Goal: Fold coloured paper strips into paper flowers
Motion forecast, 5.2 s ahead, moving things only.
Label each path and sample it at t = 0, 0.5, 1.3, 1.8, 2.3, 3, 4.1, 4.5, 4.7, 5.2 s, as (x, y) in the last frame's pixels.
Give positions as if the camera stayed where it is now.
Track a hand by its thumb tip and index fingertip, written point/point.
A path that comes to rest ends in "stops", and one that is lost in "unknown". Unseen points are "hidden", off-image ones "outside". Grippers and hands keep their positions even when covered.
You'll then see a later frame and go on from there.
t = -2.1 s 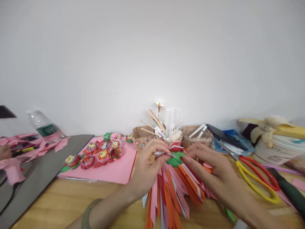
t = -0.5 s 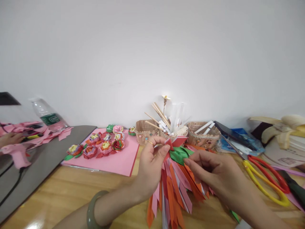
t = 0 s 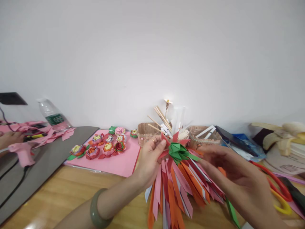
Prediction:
green and red folded paper flower: (177, 150) (182, 155) (186, 160) (187, 160) (188, 159) (184, 164) (179, 166) (176, 162) (174, 162) (172, 167)
left hand: (169, 139)/(166, 142) (175, 148)/(173, 139) (182, 163)/(185, 152) (187, 165)/(188, 151) (189, 165)/(192, 148) (190, 162)/(188, 153) (181, 149)/(174, 155) (177, 145)/(173, 148) (177, 144)/(174, 147) (177, 149)/(170, 149)
right hand: (196, 159)/(192, 155) (186, 162)/(184, 154) (187, 171)/(182, 156) (191, 164)/(189, 157) (191, 165)/(191, 163) (193, 181)/(181, 178) (200, 196)/(176, 185) (200, 165)/(192, 161) (188, 167)/(184, 165) (179, 175)/(178, 175)

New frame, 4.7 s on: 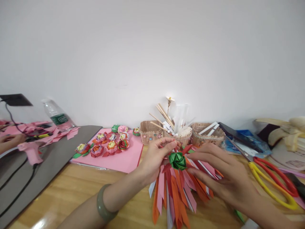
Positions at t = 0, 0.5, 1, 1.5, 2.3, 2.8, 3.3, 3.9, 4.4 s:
green and red folded paper flower: (177, 159) (175, 164) (184, 173) (186, 166) (188, 164) (189, 179) stops
left hand: (180, 142)/(177, 145) (180, 146)/(173, 147) (190, 152)/(182, 156) (187, 158)/(188, 152) (188, 157)/(187, 158) (192, 173)/(183, 163) (193, 175)/(187, 169) (184, 172)/(191, 171) (183, 173)/(187, 165)
right hand: (191, 163)/(187, 161) (182, 171)/(181, 172) (189, 159)/(182, 153) (196, 157)/(188, 153) (199, 163)/(193, 160) (189, 165)/(192, 173) (191, 169)/(193, 174) (197, 169)/(197, 178) (190, 167)/(193, 172)

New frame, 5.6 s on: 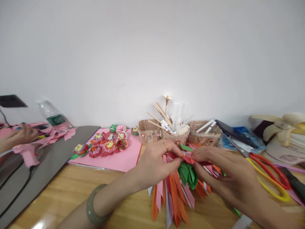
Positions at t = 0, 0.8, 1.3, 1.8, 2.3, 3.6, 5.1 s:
green and red folded paper flower: (188, 168) (187, 167) (190, 170) (189, 158) (188, 154) (185, 153) (185, 159)
left hand: (181, 157)/(184, 159) (181, 159)/(185, 154) (189, 159)/(182, 154) (188, 160)/(184, 160) (186, 155)/(181, 158) (178, 155)/(181, 163) (180, 146)/(173, 145)
right hand: (196, 159)/(192, 163) (193, 160)/(189, 158) (195, 158)/(188, 158) (199, 153)/(192, 153) (194, 153)/(196, 164) (190, 155)/(194, 166) (196, 146)/(191, 145)

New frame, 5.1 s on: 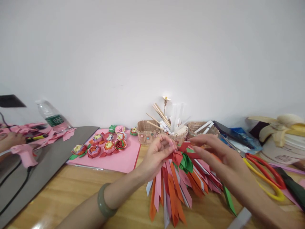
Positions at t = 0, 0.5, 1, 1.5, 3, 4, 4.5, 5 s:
green and red folded paper flower: (183, 158) (185, 160) (187, 160) (189, 159) (183, 180) (188, 174) (187, 170) (187, 166)
left hand: (178, 146)/(171, 145) (184, 156)/(183, 148) (186, 157)/(187, 154) (182, 155)/(189, 154) (187, 165)/(181, 160) (185, 160)/(181, 160) (182, 158)/(181, 160) (184, 154)/(186, 155)
right hand: (193, 146)/(188, 145) (193, 156)/(187, 152) (193, 158)/(186, 155) (195, 159)/(187, 152) (185, 165)/(184, 173) (193, 160)/(188, 159) stops

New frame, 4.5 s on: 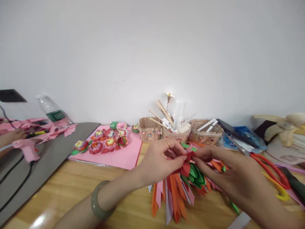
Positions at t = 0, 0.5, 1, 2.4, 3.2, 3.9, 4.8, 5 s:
green and red folded paper flower: (192, 169) (192, 164) (188, 156) (187, 155) (190, 163) (191, 161) (189, 174) (190, 174)
left hand: (187, 157)/(185, 159) (188, 152)/(191, 153) (183, 148)/(186, 152) (176, 142)/(177, 145) (192, 157)/(186, 148) (193, 159)/(190, 162) (190, 159)/(188, 158) (188, 157)/(188, 159)
right hand: (195, 157)/(192, 162) (197, 157)/(193, 160) (189, 154)/(196, 172) (194, 161)/(208, 180) (193, 155)/(191, 152) (199, 156)/(197, 160) (193, 159)/(190, 162) (195, 162)/(189, 162)

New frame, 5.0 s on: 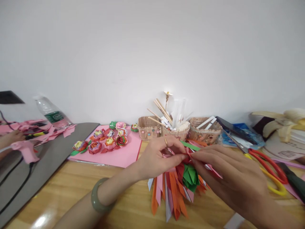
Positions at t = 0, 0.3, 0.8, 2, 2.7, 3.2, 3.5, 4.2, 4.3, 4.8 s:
green and red folded paper flower: (189, 171) (187, 168) (188, 165) (180, 152) (178, 148) (185, 157) (188, 155) (188, 154) (188, 155) (191, 162)
left hand: (186, 155)/(187, 157) (185, 153)/(188, 157) (184, 153)/(180, 154) (174, 139)/(174, 145) (173, 134)/(170, 144) (182, 142)/(179, 144) (185, 150)/(185, 144) (185, 150)/(187, 151) (186, 152)/(186, 152) (189, 157)/(185, 160)
right hand: (194, 160)/(187, 160) (197, 159)/(191, 160) (192, 155)/(193, 158) (178, 158)/(187, 173) (192, 159)/(204, 178) (189, 147)/(185, 144) (193, 149)/(184, 141) (194, 153)/(187, 150) (194, 154)/(187, 150) (191, 158)/(193, 160)

